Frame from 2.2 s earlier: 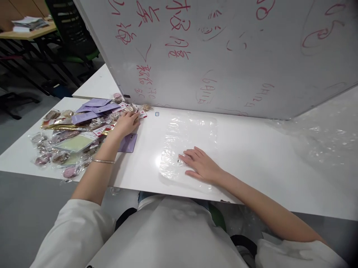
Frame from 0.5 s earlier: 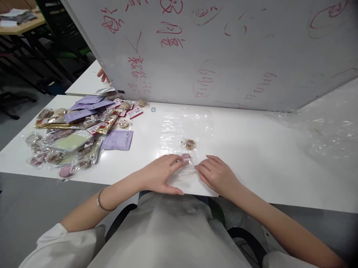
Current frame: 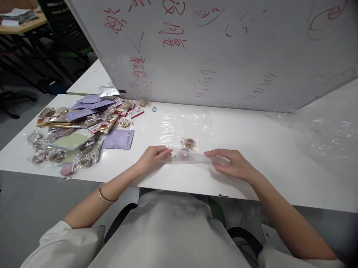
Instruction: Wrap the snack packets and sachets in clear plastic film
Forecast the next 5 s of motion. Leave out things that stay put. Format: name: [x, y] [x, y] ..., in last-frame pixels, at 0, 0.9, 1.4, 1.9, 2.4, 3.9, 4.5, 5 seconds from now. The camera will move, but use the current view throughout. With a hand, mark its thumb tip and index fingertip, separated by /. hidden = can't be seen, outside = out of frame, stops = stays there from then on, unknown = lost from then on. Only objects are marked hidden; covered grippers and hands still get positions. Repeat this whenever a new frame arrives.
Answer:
small clear plastic film sheet: [186, 137] [186, 135] [186, 136] [189, 137] [190, 137] [192, 142] [191, 140] [196, 128]
round brown wrapped snack: [189, 143] [198, 149] [193, 148] [197, 154] [196, 148] [197, 147] [196, 142] [203, 127]
round pink wrapped snack: [183, 154] [183, 147] [180, 151] [179, 154] [181, 146] [183, 146] [182, 140] [188, 129]
left hand: [171, 150]/[169, 158] [184, 137]/[179, 143] [173, 140]/[172, 138] [174, 161]/[182, 150] [171, 142]/[170, 141] [171, 146]/[174, 147] [174, 147]/[177, 142] [179, 136]/[183, 126]
right hand: [212, 162]/[206, 156] [208, 139]/[211, 146] [210, 141]/[213, 134] [199, 162]/[189, 149] [204, 144]/[208, 148] [212, 154]/[205, 149] [205, 152]/[201, 138] [213, 135]/[212, 114]

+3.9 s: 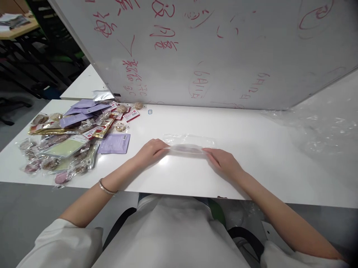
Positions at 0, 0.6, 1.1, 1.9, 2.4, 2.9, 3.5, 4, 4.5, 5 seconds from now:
small clear plastic film sheet: [188, 145] [188, 143] [192, 130] [209, 139] outside hidden hidden hidden hidden hidden
round brown wrapped snack: [194, 149] [193, 144] [199, 129] hidden hidden hidden hidden hidden hidden hidden
round pink wrapped snack: [180, 148] [179, 143] [185, 131] hidden hidden hidden hidden hidden hidden hidden
purple sachet: [115, 144] [115, 144] [115, 144] [115, 144] [115, 144] [115, 144] [115, 144] [115, 144] [110, 144] [183, 158]
clear plastic film sheet: hidden hidden hidden hidden hidden outside [180, 154] [181, 155] [182, 156] [186, 157]
left hand: [168, 149]/[171, 150] [171, 150]/[174, 145] [176, 139]/[180, 128] [206, 133]/[207, 140] [213, 142]/[214, 150] [211, 144]/[212, 153] [161, 119]/[173, 134] [158, 138]/[156, 139] [116, 146]/[115, 142] [122, 144]/[120, 143]
right hand: [209, 155]/[202, 150] [203, 154]/[198, 140] [210, 137]/[208, 116] [221, 138]/[215, 134] outside [317, 123]/[315, 125] [185, 179]/[181, 181] [200, 155]/[206, 143] [184, 154]/[189, 136] [185, 160]/[187, 148]

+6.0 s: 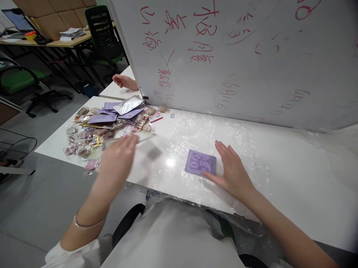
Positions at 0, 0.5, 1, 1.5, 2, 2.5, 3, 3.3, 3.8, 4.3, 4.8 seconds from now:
purple sachet: [201, 164] [201, 164] [201, 164] [201, 164] [201, 164] [201, 164] [201, 164] [201, 164] [201, 164] [201, 164] [204, 155]
green and silver sachet: [134, 138] [207, 156] [207, 157] [207, 157] [206, 157] [205, 157] [209, 159] [209, 159] [209, 159] [209, 159] [215, 155]
clear plastic film sheet: [213, 164] [213, 164] [213, 164] [213, 164] [213, 164] [213, 164] [213, 164] [212, 166] [210, 156] [215, 152] [214, 148]
green and silver sachet: hidden hidden [137, 142] [137, 142] [153, 146] stops
left hand: [131, 148]/[141, 139] [102, 147]/[79, 138] [129, 136]/[120, 131] [85, 136]/[73, 138] [133, 137]/[121, 134] [177, 204]/[185, 175] [170, 183]/[176, 161] [171, 196]/[180, 187] [171, 151]/[171, 152] [181, 171]/[192, 162] [173, 147]/[175, 151]
right hand: [203, 169]/[213, 143] [224, 168]/[218, 157] [218, 171]/[210, 161] [218, 172]/[210, 161] [218, 171]/[210, 159] [212, 186]/[208, 166] [228, 203]/[216, 192] [248, 195]/[241, 188] [242, 161]/[241, 166] [253, 177]/[252, 160] [250, 163]/[253, 170]

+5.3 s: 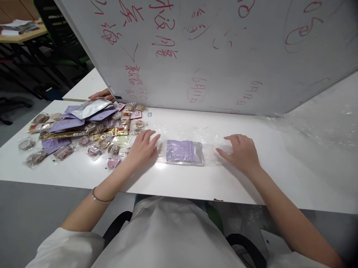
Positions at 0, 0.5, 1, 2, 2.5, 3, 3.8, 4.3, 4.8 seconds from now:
purple sachet: [181, 150] hidden hidden hidden hidden hidden outside [333, 92] hidden
green and silver sachet: [191, 158] [192, 149] [190, 151] [194, 154] [193, 153] [191, 152] hidden hidden hidden
clear plastic film sheet: [187, 147] [191, 149] [192, 151] [199, 154] [202, 152] [192, 151] outside [333, 92] hidden
left hand: [158, 150]/[161, 141] [159, 144]/[161, 145] [169, 159]/[172, 158] [199, 170]/[201, 155] [201, 170]/[202, 155] [189, 166]/[196, 158] [173, 145]/[173, 142] [179, 146]/[178, 143] [184, 152]/[187, 149]
right hand: [217, 152]/[219, 142] [222, 148]/[218, 152] [212, 169]/[211, 150] [222, 166]/[214, 151] [237, 134]/[228, 133] [190, 170]/[189, 147] outside [313, 111]/[342, 99] [283, 117]/[274, 110]

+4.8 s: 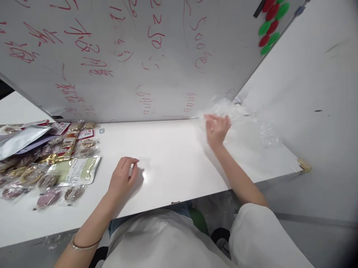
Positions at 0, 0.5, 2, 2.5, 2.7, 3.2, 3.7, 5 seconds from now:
large clear plastic film sheet: [238, 125] [158, 150] [153, 155] [143, 117] [140, 140] [136, 158] [130, 165] [146, 159]
left hand: [135, 165]/[138, 162] [135, 165]/[139, 163] [102, 135]/[102, 137] [116, 145]/[117, 140] [110, 154]/[113, 147] [95, 156]/[99, 151] [103, 174]/[90, 165] [107, 155]/[115, 142]
right hand: [208, 121]/[205, 116] [166, 169]/[155, 162] [196, 111]/[195, 111] [155, 8]/[138, 61] [132, 104]/[119, 75] [164, 154]/[164, 148] [170, 122]/[178, 106] [149, 165]/[158, 150]

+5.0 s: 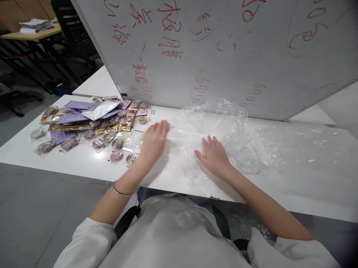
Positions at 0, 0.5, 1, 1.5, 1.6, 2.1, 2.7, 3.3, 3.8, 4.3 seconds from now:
large clear plastic film sheet: [204, 145] [202, 150] [205, 155] [205, 155] [205, 155] [205, 155] [200, 153] [199, 148] [195, 146] [194, 145]
green and silver sachet: [130, 141] [130, 141] [135, 140] [186, 143] [194, 149] [192, 157] [195, 161] [195, 159] [192, 157] [191, 157]
small dark brown wrapped snack: [131, 159] [131, 159] [131, 159] hidden hidden hidden hidden [190, 162] [190, 157] [189, 159]
left hand: [163, 132]/[170, 122] [193, 164]/[196, 150] [147, 142]/[148, 144] [161, 134]/[163, 135] [172, 141]/[174, 146] [126, 171]/[138, 160] [189, 178]/[202, 167] [161, 157]/[164, 162] [164, 159]/[168, 150] [164, 169]/[171, 158]
right hand: [194, 152]/[202, 140] [210, 172]/[200, 152] [217, 157]/[209, 151] [202, 154]/[207, 128] [200, 147]/[202, 135] [189, 168]/[181, 157] [211, 175]/[206, 154] [215, 155]/[213, 162] [223, 151]/[222, 147] [215, 155]/[206, 153]

